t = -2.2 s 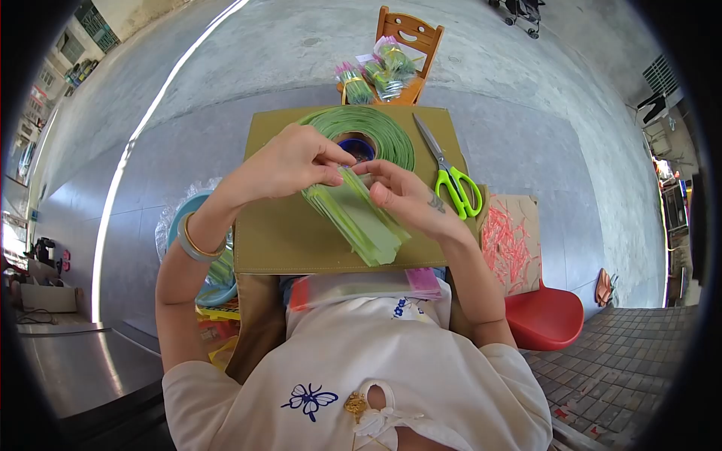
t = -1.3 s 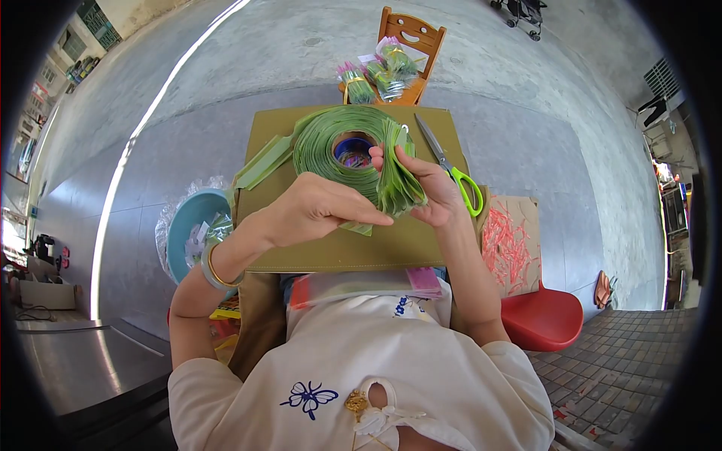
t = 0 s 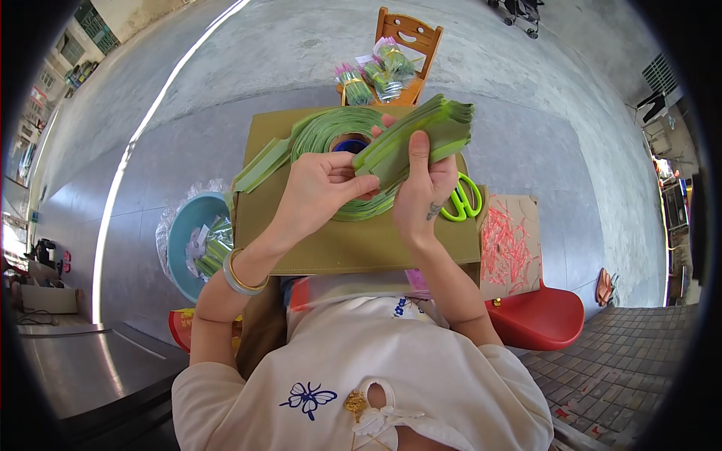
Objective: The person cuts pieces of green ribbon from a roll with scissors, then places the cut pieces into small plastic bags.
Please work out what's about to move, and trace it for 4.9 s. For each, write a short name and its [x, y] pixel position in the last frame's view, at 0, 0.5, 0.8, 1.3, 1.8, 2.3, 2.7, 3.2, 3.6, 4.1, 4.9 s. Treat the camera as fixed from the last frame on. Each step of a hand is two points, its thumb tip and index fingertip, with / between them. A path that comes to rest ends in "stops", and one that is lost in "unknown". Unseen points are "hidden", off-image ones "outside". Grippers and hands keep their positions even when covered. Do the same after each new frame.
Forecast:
folded green ribbon bundle: [412, 142] [403, 150] [373, 176] [365, 193] [355, 180] [410, 147] [426, 145] [493, 131] [388, 151] [397, 152] [359, 184]
small clear plastic bag with white header: hidden hidden hidden hidden hidden hidden hidden [390, 238] [351, 164] [339, 152] [315, 107]
left hand: [374, 181]/[374, 170] [362, 180]/[368, 143] [350, 158]/[359, 109] [330, 154]/[339, 135] [338, 158]/[350, 131] [355, 172]/[361, 151] [359, 302]/[364, 292] [372, 236]/[366, 241] [340, 138]/[349, 134] [320, 152]/[326, 128] [333, 187]/[369, 167]
right hand: [423, 131]/[411, 118] [399, 139]/[375, 135] [371, 171]/[345, 181] [362, 191]/[343, 216] [353, 182]/[349, 207] [406, 147]/[393, 167] [423, 142]/[406, 161] [494, 147]/[462, 153] [386, 151]/[371, 159] [392, 147]/[374, 162] [363, 181]/[355, 201]

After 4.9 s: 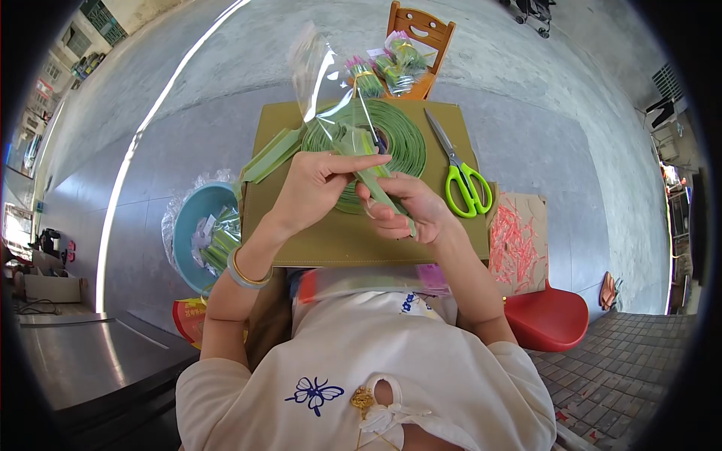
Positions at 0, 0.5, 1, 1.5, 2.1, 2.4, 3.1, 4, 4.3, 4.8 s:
folded green ribbon bundle: [373, 176] [367, 168] [363, 159] [364, 156] [353, 165] [353, 161] [334, 147] [356, 163] stops
small clear plastic bag with white header: [329, 96] [347, 114] [348, 130] [356, 138] [341, 150] [345, 150] [336, 151] [360, 168] stops
left hand: [346, 178]/[384, 159] [341, 170]/[371, 152] [343, 175]/[369, 162] [349, 181]/[371, 163] [357, 188]/[370, 172] [359, 197]/[371, 175] [360, 198]/[340, 163] [372, 226]/[349, 182] [327, 206]/[314, 182] [339, 214]/[346, 190]
right hand: [377, 172]/[368, 192] [363, 164]/[357, 182] [369, 184]/[359, 200] [378, 167]/[358, 189] [381, 199]/[380, 181] [383, 204]/[373, 184] [370, 215]/[371, 189] [529, 200]/[536, 200] [508, 252]/[515, 254] [535, 246]/[536, 248]

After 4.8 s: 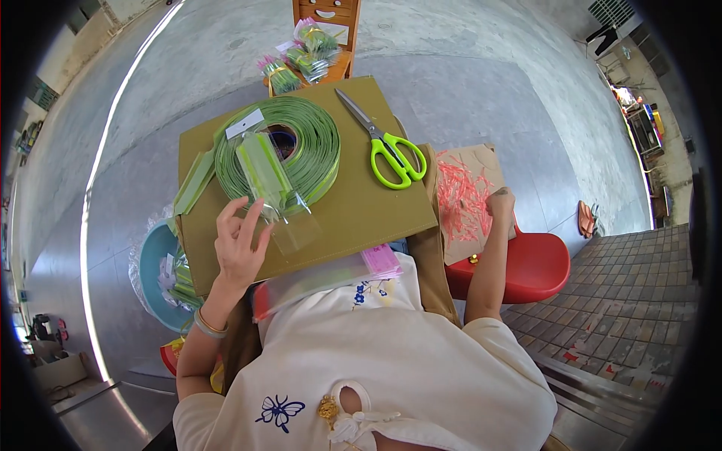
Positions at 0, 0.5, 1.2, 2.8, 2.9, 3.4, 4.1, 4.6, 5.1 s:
folded green ribbon bundle: [263, 169] [264, 168] [266, 171] [263, 170] [262, 170] [273, 185] [273, 191] stops
small clear plastic bag with white header: [266, 174] [266, 172] [268, 174] [266, 174] [265, 173] [273, 190] [269, 186] stops
left hand: [263, 224]/[257, 200] [274, 217]/[275, 197] [279, 216]/[289, 201] [280, 216]/[286, 202] [280, 217]/[287, 202] [281, 228]/[281, 213] [292, 242]/[284, 231] [281, 240]/[272, 240] [273, 240]/[272, 244]
right hand: [493, 196]/[495, 197] [478, 206]/[479, 210] [482, 206]/[479, 210] [477, 182]/[474, 176] [483, 179]/[480, 174] [363, 195]/[358, 170] [311, 235]/[312, 225] [307, 227]/[309, 223] [301, 227]/[310, 230]

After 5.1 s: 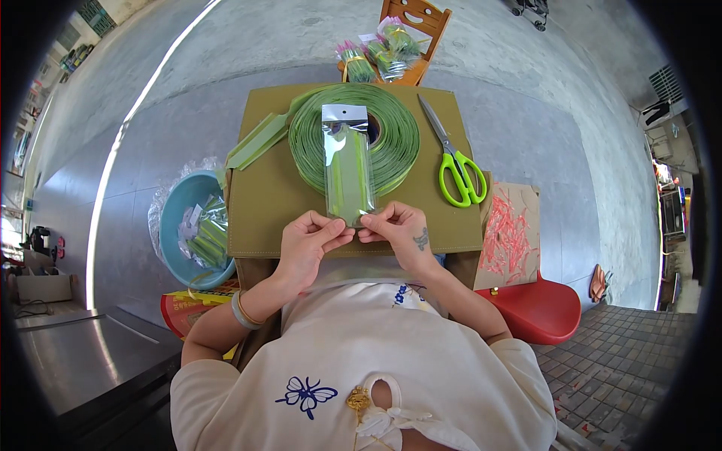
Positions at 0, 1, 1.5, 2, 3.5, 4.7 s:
folded green ribbon bundle: [349, 177] [353, 180] [352, 182] [211, 227] hidden hidden
small clear plastic bag with white header: [347, 167] [353, 170] [352, 169] [211, 224] hidden hidden
scissors with lime green handles: [450, 153] [450, 153] [450, 153] [450, 153] [449, 152] [468, 155]
long notched green ribbon strip: hidden hidden hidden hidden [271, 233] [209, 211]
left hand: [337, 222]/[334, 226] [346, 226]/[338, 233] [340, 220]/[344, 230] [199, 223]/[196, 228] [282, 135]/[280, 130] [244, 149]/[243, 152]
right hand: [368, 217]/[375, 222] [376, 204]/[388, 206] [377, 206]/[391, 209] [483, 168]/[484, 164] [459, 176]/[471, 164] [469, 171]/[472, 169]

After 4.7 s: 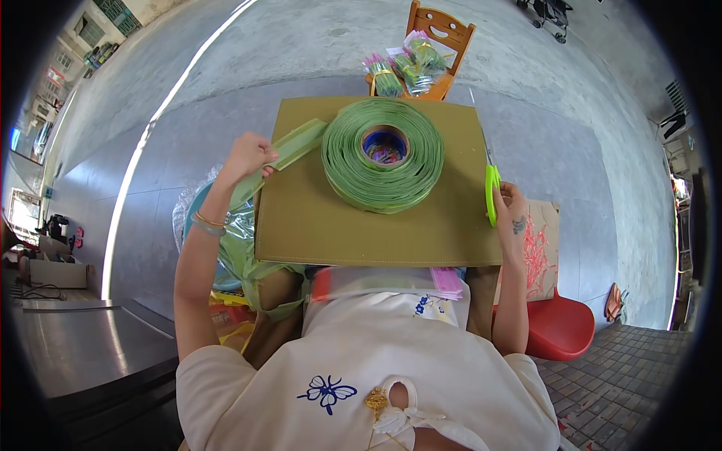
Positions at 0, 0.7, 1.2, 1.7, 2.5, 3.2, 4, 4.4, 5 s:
scissors with lime green handles: [492, 171] [353, 209] [346, 200] [344, 199] [476, 150] [495, 167] stops
long notched green ribbon strip: [239, 214] [239, 211] [250, 219] [251, 219] [231, 215] [430, 180] [423, 170] [473, 186] [453, 171]
left hand: [276, 156]/[274, 160] [259, 164]/[264, 177] [271, 180]/[274, 195] [272, 182]/[275, 195] [244, 188]/[247, 200] [431, 195]/[432, 187] [464, 120]/[461, 118] [420, 215]/[426, 238] [359, 207]/[358, 209]
right hand: [492, 188]/[496, 186] [379, 211]/[357, 251] [361, 202]/[356, 242] [359, 202]/[356, 242] [477, 169]/[489, 168] [520, 116]/[510, 112] [435, 144]/[385, 131] [554, 121]/[546, 117] [556, 128]/[548, 117]

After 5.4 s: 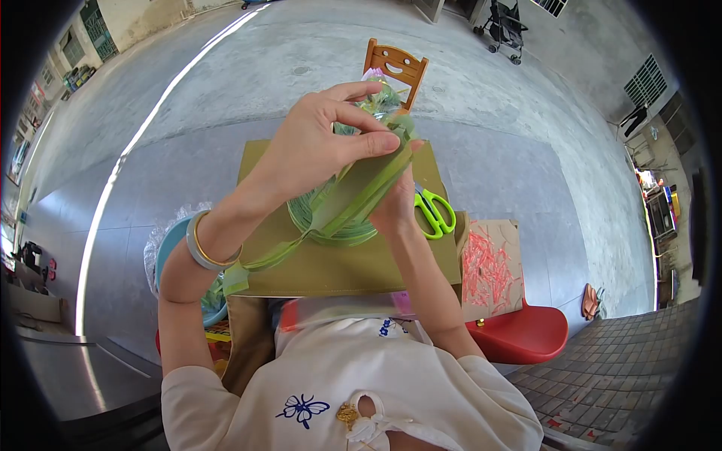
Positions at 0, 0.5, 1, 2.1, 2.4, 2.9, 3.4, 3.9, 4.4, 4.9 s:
long notched green ribbon strip: [363, 183] [417, 171] [450, 192] [393, 192] [444, 190] [435, 182] [372, 201] [364, 211] [354, 188] [342, 198]
left hand: [388, 145]/[383, 137] [374, 172]/[384, 178] [335, 253]/[340, 255] [434, 131]/[421, 119] [377, 246]/[390, 249] [325, 221]/[335, 219] [384, 142]/[383, 137] [365, 154]/[366, 153] [342, 140]/[349, 161] [352, 186]/[351, 182]
right hand: [427, 142]/[372, 131] [434, 145]/[419, 149] [519, 159]/[518, 158] [408, 158]/[374, 160] [480, 145]/[477, 142] [480, 151]/[472, 148] [432, 149]/[349, 147] [344, 217]/[332, 215] [364, 209]/[358, 188] [352, 213]/[362, 187]

